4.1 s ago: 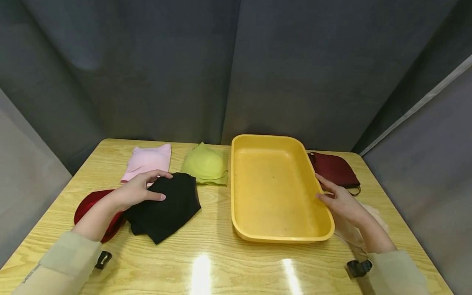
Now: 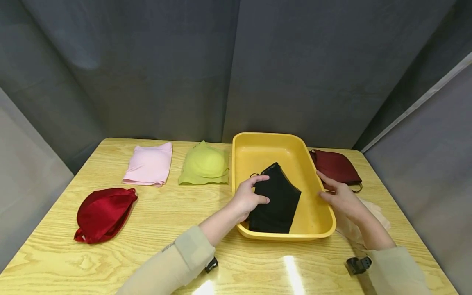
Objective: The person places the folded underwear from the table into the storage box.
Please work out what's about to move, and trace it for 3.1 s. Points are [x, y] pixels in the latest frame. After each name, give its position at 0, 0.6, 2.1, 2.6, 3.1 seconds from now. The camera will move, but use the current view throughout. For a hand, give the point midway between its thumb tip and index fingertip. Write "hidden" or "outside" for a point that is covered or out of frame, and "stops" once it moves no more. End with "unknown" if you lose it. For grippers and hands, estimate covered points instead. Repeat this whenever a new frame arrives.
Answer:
left hand: [276, 188] [278, 193] [267, 192] [253, 182] [228, 173]

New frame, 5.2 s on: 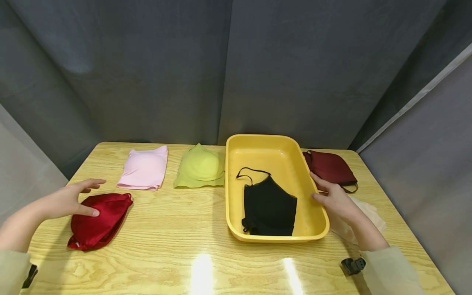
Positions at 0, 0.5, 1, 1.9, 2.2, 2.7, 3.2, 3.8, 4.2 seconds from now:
red satin folded bra: [99, 220] [101, 221] [104, 225] [108, 217] [111, 216] [119, 213] [124, 204] [141, 191] [152, 178]
left hand: [114, 196] [116, 201] [119, 209] [125, 196] [128, 196] [135, 194] [139, 185] [155, 176] [162, 162]

